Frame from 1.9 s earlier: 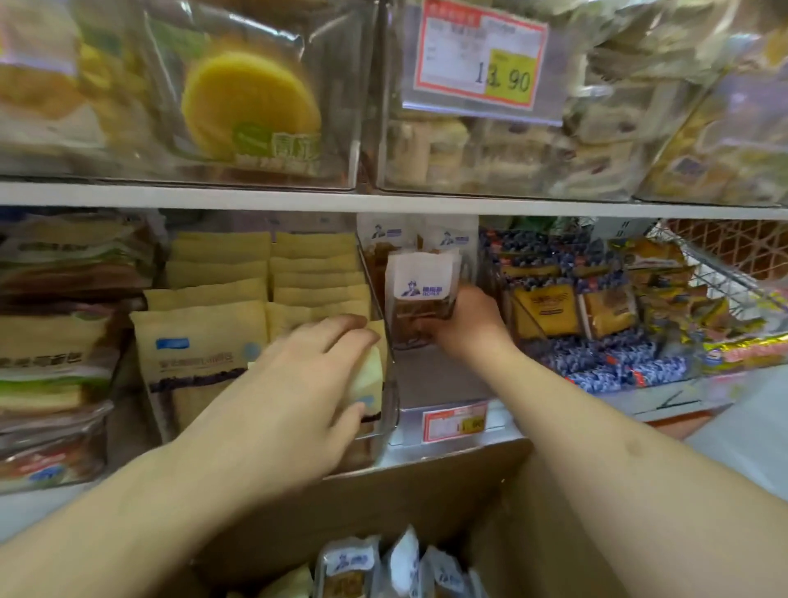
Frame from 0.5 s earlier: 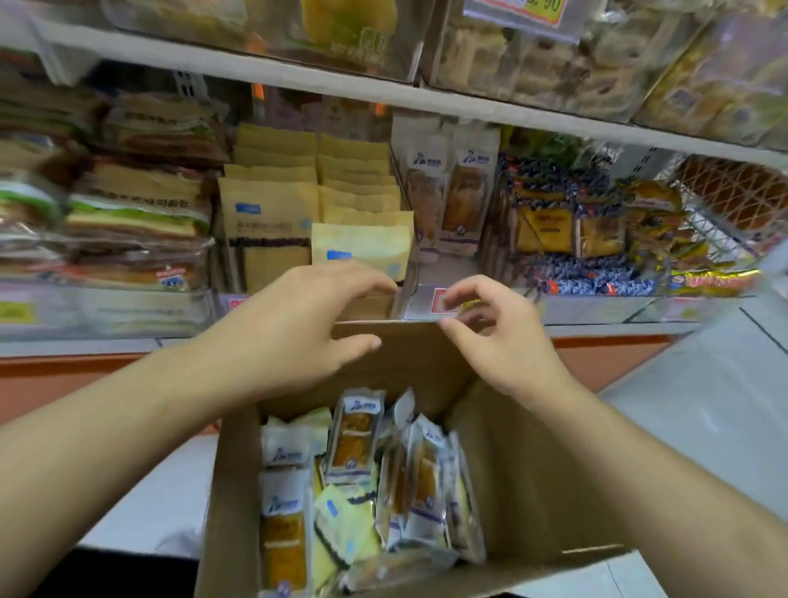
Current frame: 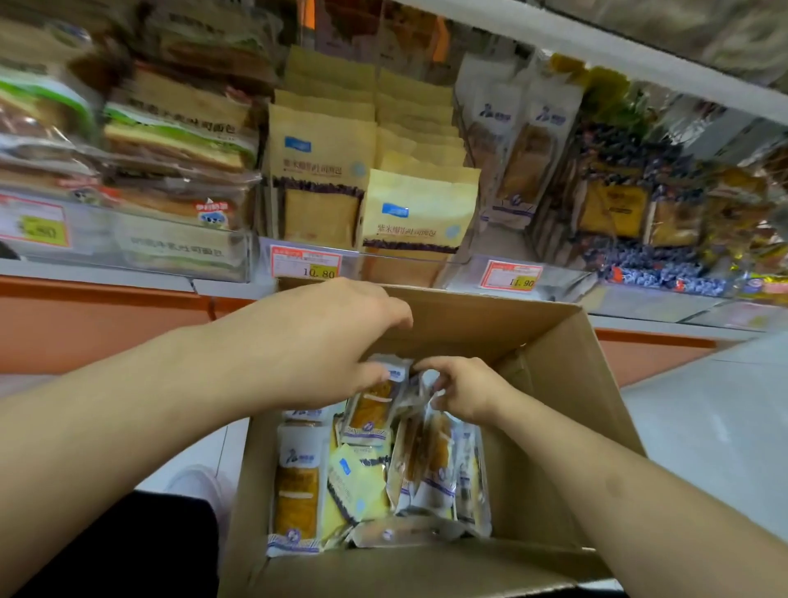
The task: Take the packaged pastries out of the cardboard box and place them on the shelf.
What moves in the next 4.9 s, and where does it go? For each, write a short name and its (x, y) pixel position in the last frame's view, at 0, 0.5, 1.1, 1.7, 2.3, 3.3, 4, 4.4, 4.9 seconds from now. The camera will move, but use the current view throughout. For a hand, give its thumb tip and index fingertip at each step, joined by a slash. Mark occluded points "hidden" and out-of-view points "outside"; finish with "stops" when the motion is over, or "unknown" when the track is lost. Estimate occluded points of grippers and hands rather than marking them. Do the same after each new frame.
white-topped clear pastry packet: (416, 401) (408, 404) (448, 352) (533, 271) (526, 183) (490, 169) stops
white-topped clear pastry packet: (373, 404) (373, 404) (373, 404) (373, 404) (373, 404) (373, 404) (373, 404) (371, 408) (386, 390)
left hand: (403, 359)/(428, 307) (408, 367)/(426, 325) (479, 384)/(472, 335) (530, 276)/(564, 243) (485, 227)/(521, 142) (464, 227)/(509, 147) (372, 336)/(404, 279) (373, 324)/(397, 286) (394, 324)/(407, 291)
right hand: (437, 400)/(412, 368) (427, 396)/(430, 395) (509, 302)/(520, 305) (554, 300)/(576, 243) (528, 205)/(539, 175) (524, 199)/(544, 159) (410, 385)/(404, 349) (399, 392)/(390, 372) (413, 368)/(417, 380)

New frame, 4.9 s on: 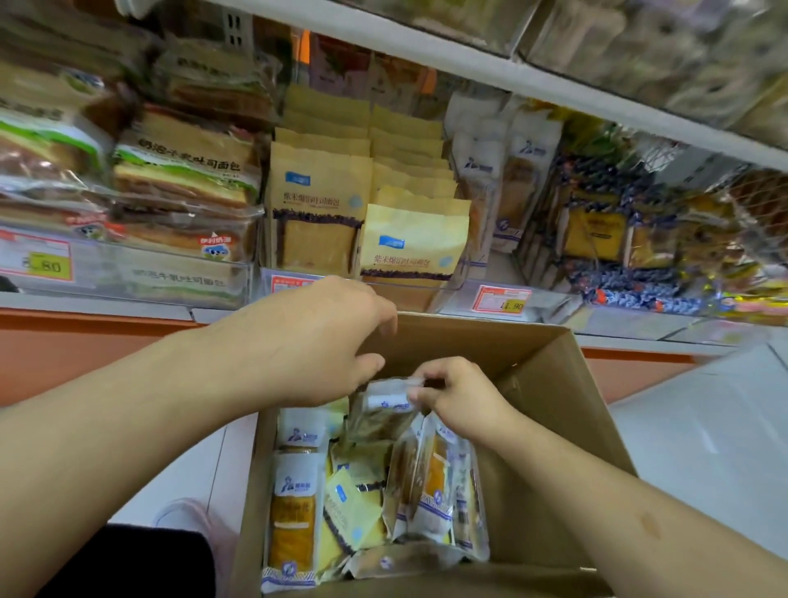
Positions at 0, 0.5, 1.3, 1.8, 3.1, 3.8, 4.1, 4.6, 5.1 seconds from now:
white-topped clear pastry packet: (382, 413) (489, 340) (528, 206) (516, 205) (524, 219) (523, 200) stops
white-topped clear pastry packet: (403, 481) (403, 481) (403, 481) (403, 481) (403, 481) (403, 481) (402, 478) (402, 478) (463, 401)
left hand: (393, 351)/(404, 318) (527, 347)/(516, 319) (558, 209)/(551, 175) (548, 206)/(543, 171) (578, 265)/(617, 189) (363, 402)/(388, 358) (351, 402)/(372, 365) (373, 404)/(387, 374) (478, 442)/(452, 380)
right hand: (409, 391)/(413, 403) (559, 280)/(558, 289) (610, 297)/(611, 255) (598, 304)/(597, 261) (585, 308)/(585, 271) (434, 444)/(419, 420) (423, 447)/(394, 426) (421, 443)/(416, 438) (483, 367)/(476, 359)

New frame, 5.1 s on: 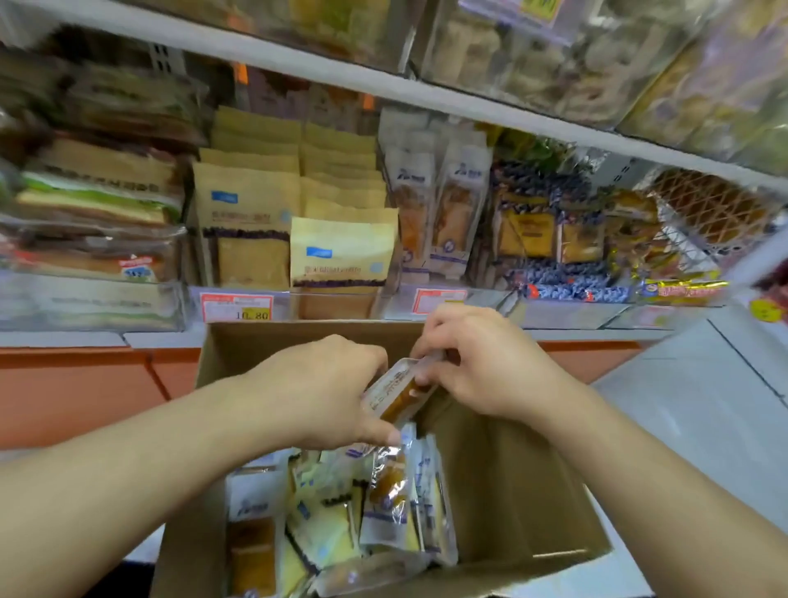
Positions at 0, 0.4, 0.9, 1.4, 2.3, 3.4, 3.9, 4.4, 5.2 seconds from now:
white-topped clear pastry packet: (394, 401) (428, 331) (518, 233) (467, 230) (465, 240) (456, 238) stops
white-topped clear pastry packet: (389, 491) (389, 491) (389, 491) (389, 491) (389, 491) (389, 481) (399, 483) (423, 443) (488, 219)
left hand: (406, 440)/(385, 382) (431, 356)/(416, 330) (478, 257)/(511, 213) (468, 221)/(476, 204) (478, 222)/(475, 144) (409, 487)/(409, 420) (412, 474)/(401, 419) (438, 442)/(442, 401) (525, 208)/(521, 146)
right hand: (414, 367)/(408, 359) (502, 292)/(528, 238) (515, 247)/(537, 208) (486, 244)/(490, 207) (494, 237)/(516, 199) (500, 398)/(522, 324) (497, 398)/(519, 325) (502, 401)/(519, 325) (526, 288)/(558, 226)

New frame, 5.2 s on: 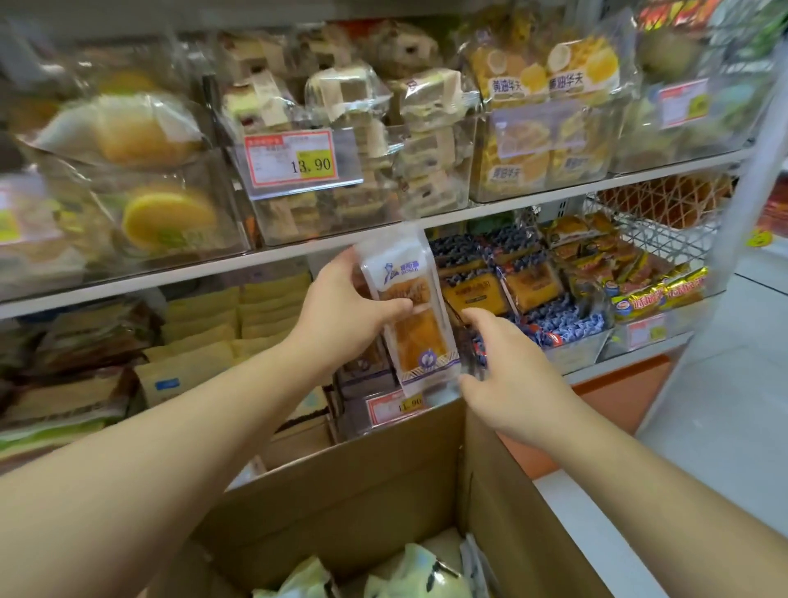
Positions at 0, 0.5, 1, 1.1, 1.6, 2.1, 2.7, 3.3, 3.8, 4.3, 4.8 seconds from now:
white-topped clear pastry packet: (410, 311) (419, 310) (400, 311) (408, 315) (420, 325) (422, 317) stops
white-topped clear pastry packet: (478, 570) (478, 570) (478, 570) (478, 570) (478, 570) (478, 570) outside outside (437, 565) (357, 499) (383, 309)
left hand: (413, 302)/(390, 251) (418, 287)/(396, 259) (397, 298)/(369, 269) (408, 309)/(383, 278) (426, 317)/(394, 281) (461, 453)/(449, 410) (466, 565)/(465, 522) (462, 543)/(464, 553) (435, 479)/(437, 488) (342, 382)/(349, 376) (306, 356)/(314, 309)
right hand: (456, 370)/(465, 299) (462, 370)/(459, 309) (463, 372)/(461, 309) (463, 374)/(461, 310) (465, 377)/(461, 317) (482, 442)/(481, 392) (498, 485)/(487, 433) (496, 491)/(485, 435) (487, 461)/(496, 378) (395, 503)/(381, 455) (378, 341)/(388, 299)

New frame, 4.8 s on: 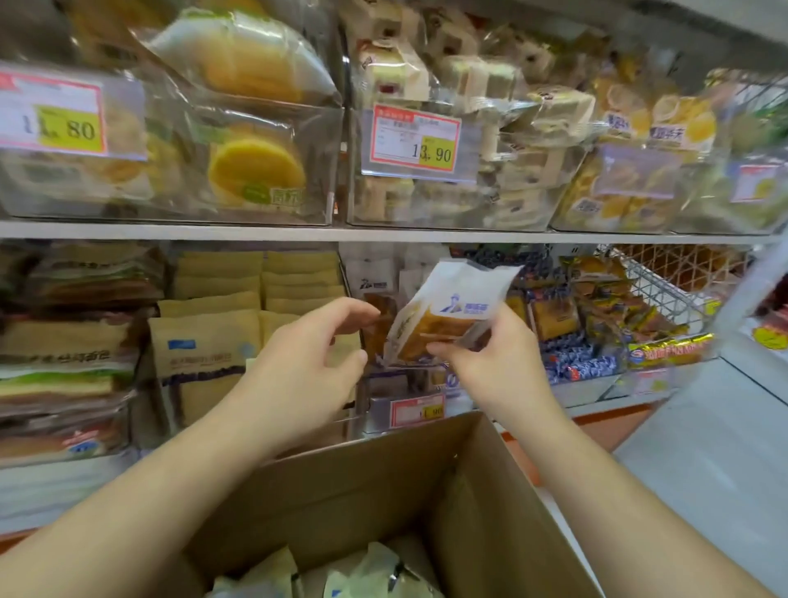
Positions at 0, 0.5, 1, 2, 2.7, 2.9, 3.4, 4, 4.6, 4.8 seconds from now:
white-topped clear pastry packet: (443, 314) (400, 347) (378, 332) (378, 332) (378, 332) (378, 332) (378, 332) hidden hidden hidden
white-topped clear pastry packet: outside outside outside outside outside (333, 535) (435, 368) (450, 331) (412, 344) (397, 355)
left hand: (364, 348)/(384, 301) (369, 352)/(373, 278) (357, 375)/(375, 318) outside/(207, 557) outside/(261, 528) (309, 560)/(308, 469) (414, 404)/(411, 362) (429, 356)/(426, 317) (417, 331)/(413, 276) (389, 337)/(399, 286)
right hand: (428, 346)/(447, 305) (404, 359)/(431, 315) (401, 374)/(410, 338) outside outside (358, 502)/(346, 479) (464, 339)/(474, 313) (456, 340)/(487, 274) (409, 342)/(418, 304) (395, 342)/(401, 305)

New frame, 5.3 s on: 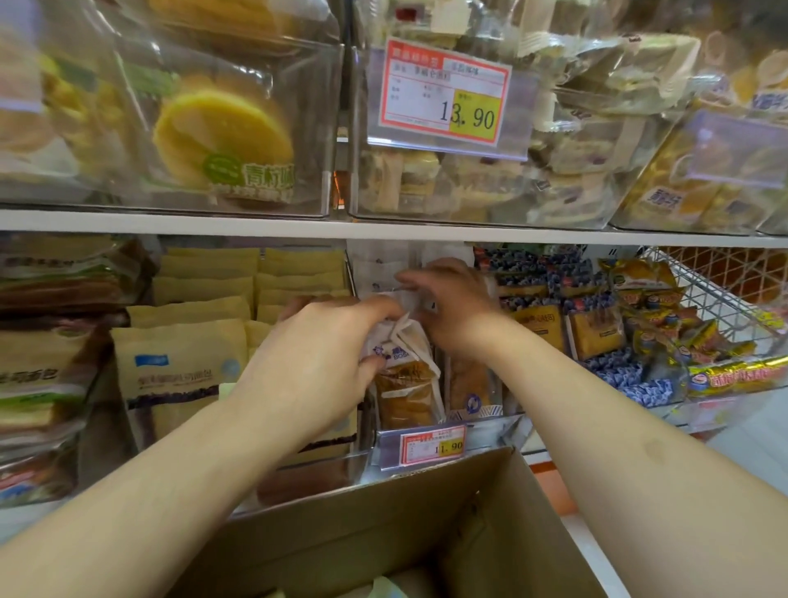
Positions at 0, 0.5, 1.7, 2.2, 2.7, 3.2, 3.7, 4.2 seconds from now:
white-topped clear pastry packet: (404, 376) (412, 361) (408, 353) stops
white-topped clear pastry packet: outside outside outside outside outside outside outside (575, 501)
left hand: (391, 350)/(407, 295) (409, 339)/(393, 291) (198, 592)/(237, 479) outside outside outside outside/(345, 517) (515, 462)/(520, 397)
right hand: (407, 311)/(396, 274) (435, 296)/(416, 287) (314, 596)/(310, 578) outside outside outside (414, 498)/(414, 520) (582, 411)/(597, 401)

